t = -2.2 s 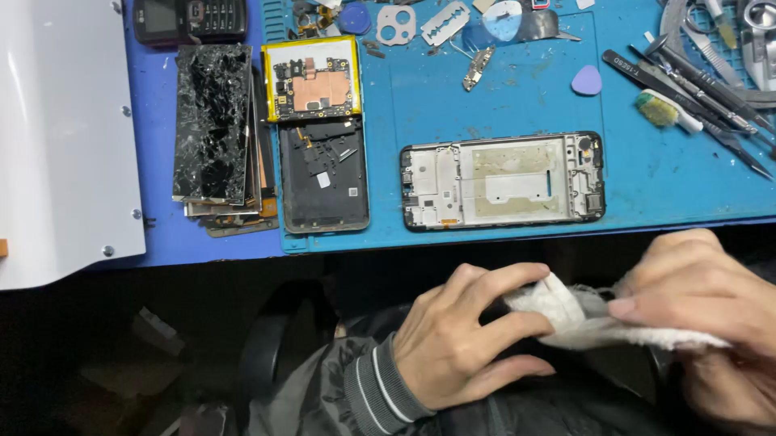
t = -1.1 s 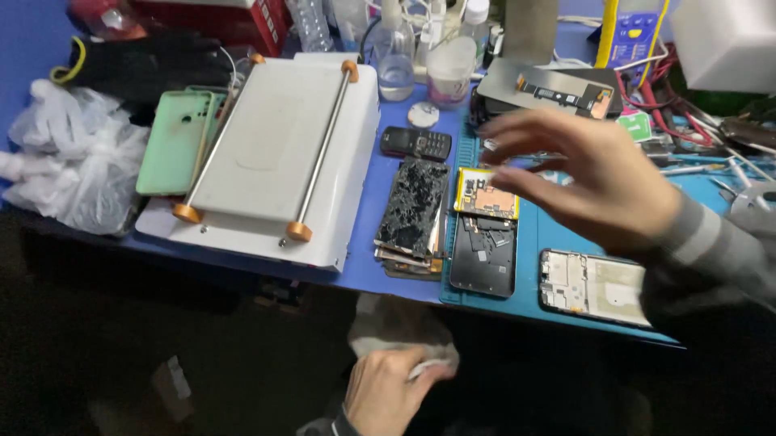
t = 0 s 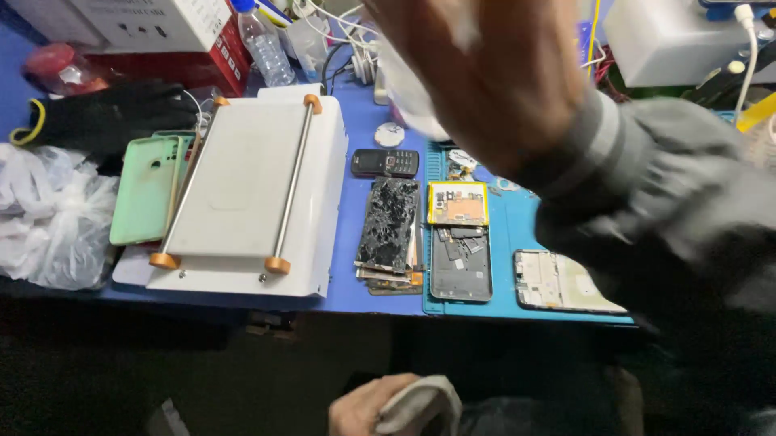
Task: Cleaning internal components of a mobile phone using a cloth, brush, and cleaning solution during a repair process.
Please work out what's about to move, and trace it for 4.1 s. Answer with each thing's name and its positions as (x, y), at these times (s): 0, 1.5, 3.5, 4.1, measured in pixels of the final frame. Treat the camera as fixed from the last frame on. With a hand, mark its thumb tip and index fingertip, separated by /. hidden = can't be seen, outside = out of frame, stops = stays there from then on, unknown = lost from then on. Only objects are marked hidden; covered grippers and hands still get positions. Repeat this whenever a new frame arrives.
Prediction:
dirty white cloth: (424, 406) outside hidden hidden
clear plastic spray bottle: hidden outside (357, 45) (407, 87)
left hand: (433, 412)/(429, 386) outside unknown

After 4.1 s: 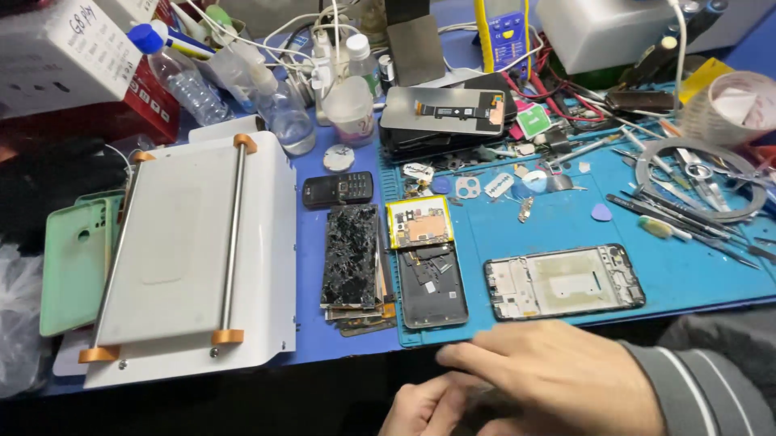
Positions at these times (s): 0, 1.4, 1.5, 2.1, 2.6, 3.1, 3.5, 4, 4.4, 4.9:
dirty white cloth: hidden (679, 305) (648, 308) (610, 308) (601, 319) (572, 322) (595, 306) (565, 309) (573, 344) (579, 345)
left hand: (473, 396)/(496, 392) (588, 331)/(539, 270) (596, 343)/(537, 269) (586, 349)/(524, 261) (586, 346)/(534, 269) (588, 350)/(538, 272) (590, 354)/(538, 271) (588, 358)/(535, 271) stops
right hand: (485, 429)/(454, 361) (696, 333)/(664, 305) (683, 335)/(636, 310) (657, 327)/(616, 310) (645, 325)/(615, 312) (640, 333)/(598, 316) (639, 322)/(599, 309) (609, 326)/(575, 306) (623, 348)/(588, 334) (637, 343)/(601, 334)

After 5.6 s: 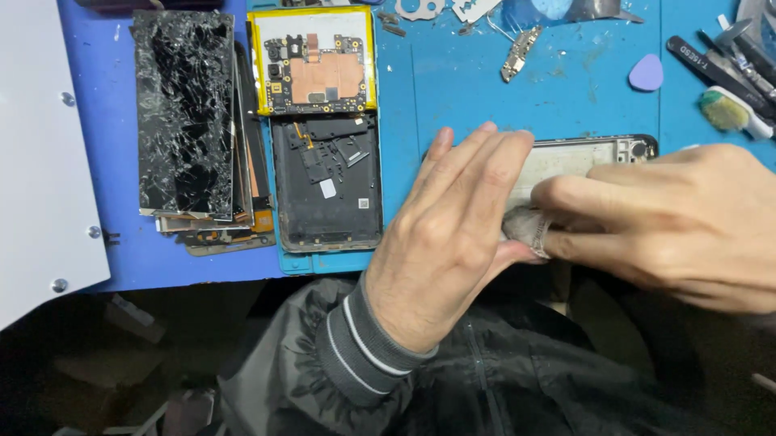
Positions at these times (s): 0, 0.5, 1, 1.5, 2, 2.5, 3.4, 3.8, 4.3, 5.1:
dirty white cloth: (526, 228) (527, 235) (521, 222) (566, 190) (559, 156) (517, 222) (525, 228) (555, 232) (535, 233) (562, 224)
left hand: (535, 258)/(523, 133) (503, 244)/(517, 141) (499, 243)/(512, 139) (500, 246)/(516, 138) (502, 247)/(517, 136) (498, 247)/(510, 136) (499, 248)/(513, 140) (502, 248)/(513, 141) (497, 249)/(514, 146) (508, 251)/(521, 139)
right hand: (599, 247)/(571, 232) (596, 254)/(564, 237) (583, 249)/(559, 224) (616, 217)/(573, 192) (606, 203)/(566, 183) (606, 245)/(558, 225) (584, 255)/(552, 228) (587, 254)/(566, 234) (585, 262)/(554, 233) (618, 255)/(584, 225)

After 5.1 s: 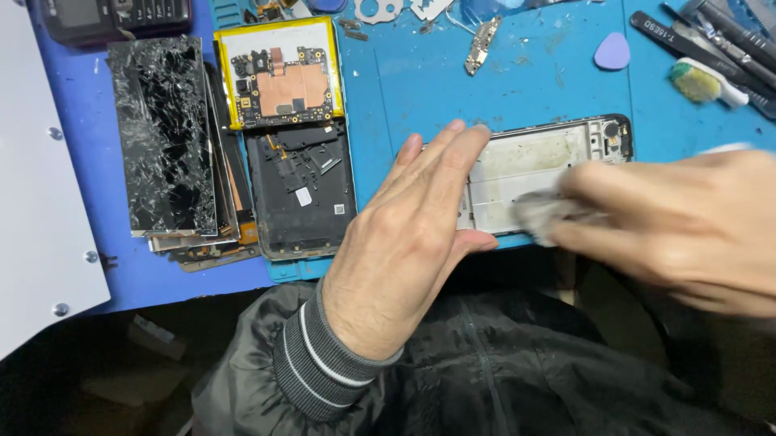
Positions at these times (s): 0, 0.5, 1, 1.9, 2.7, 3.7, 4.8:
dirty white cloth: (542, 214) (593, 214) (611, 217) (567, 152) (560, 189) (519, 166) (513, 171)
right hand: (600, 242)/(565, 214) (666, 246)/(599, 226) (666, 252)/(605, 225) (611, 217)/(578, 164) (625, 235)/(579, 182) (588, 209)/(530, 161) (593, 233)/(518, 185)

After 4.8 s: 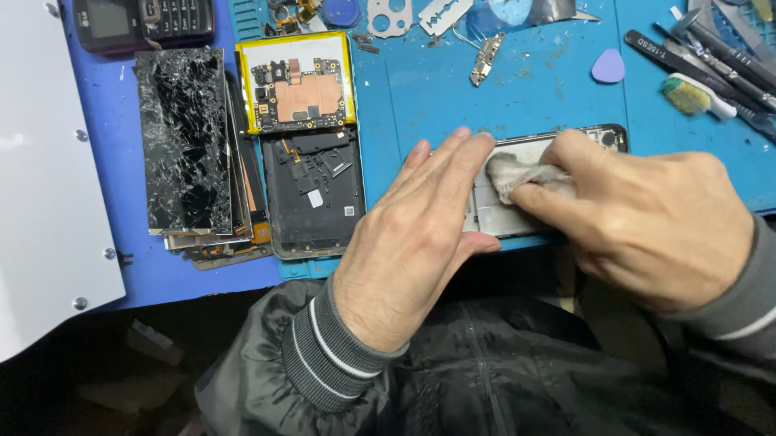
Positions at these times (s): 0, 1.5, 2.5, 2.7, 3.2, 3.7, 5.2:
dirty white cloth: (521, 178) (684, 207) (670, 228) (603, 246) (505, 204) (568, 256) (712, 244)
left hand: (483, 247)/(485, 143) (488, 249)/(489, 138) (505, 254)/(505, 137) (508, 251)/(503, 140) (489, 254)/(502, 139) (494, 253)/(491, 139) (517, 260)/(557, 195)
right hand: (600, 239)/(527, 192) (698, 199)/(674, 213) (693, 283)/(645, 263) (635, 306)/(639, 294) (548, 250)/(533, 203) (601, 269)/(575, 271) (683, 271)/(688, 239)

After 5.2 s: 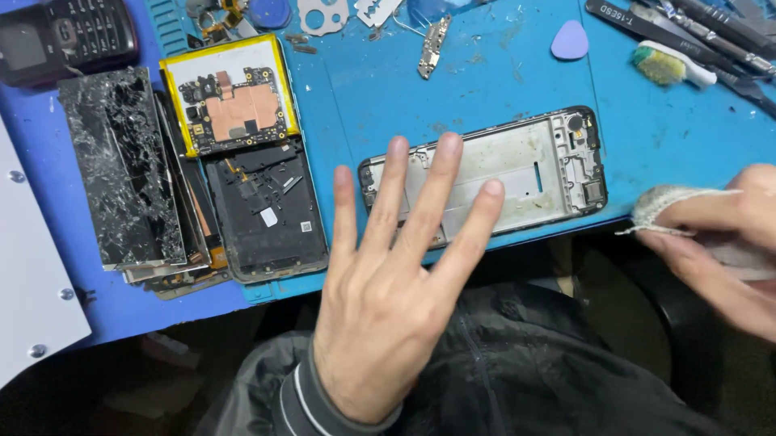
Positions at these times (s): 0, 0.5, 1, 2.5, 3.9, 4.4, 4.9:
dirty white cloth: (685, 214) (714, 194) (735, 180) (632, 178) (733, 160) (736, 151) (692, 142)
silver phone midframe with black rim: (483, 178) (483, 178) (483, 178) (496, 172) (532, 191) (532, 194) (538, 195)
left hand: (465, 257)/(496, 186) (542, 338)/(559, 330) (562, 250)/(569, 227) (595, 209)/(558, 106) (653, 183)/(643, 111) (651, 175)/(645, 112) (656, 161)/(652, 113)

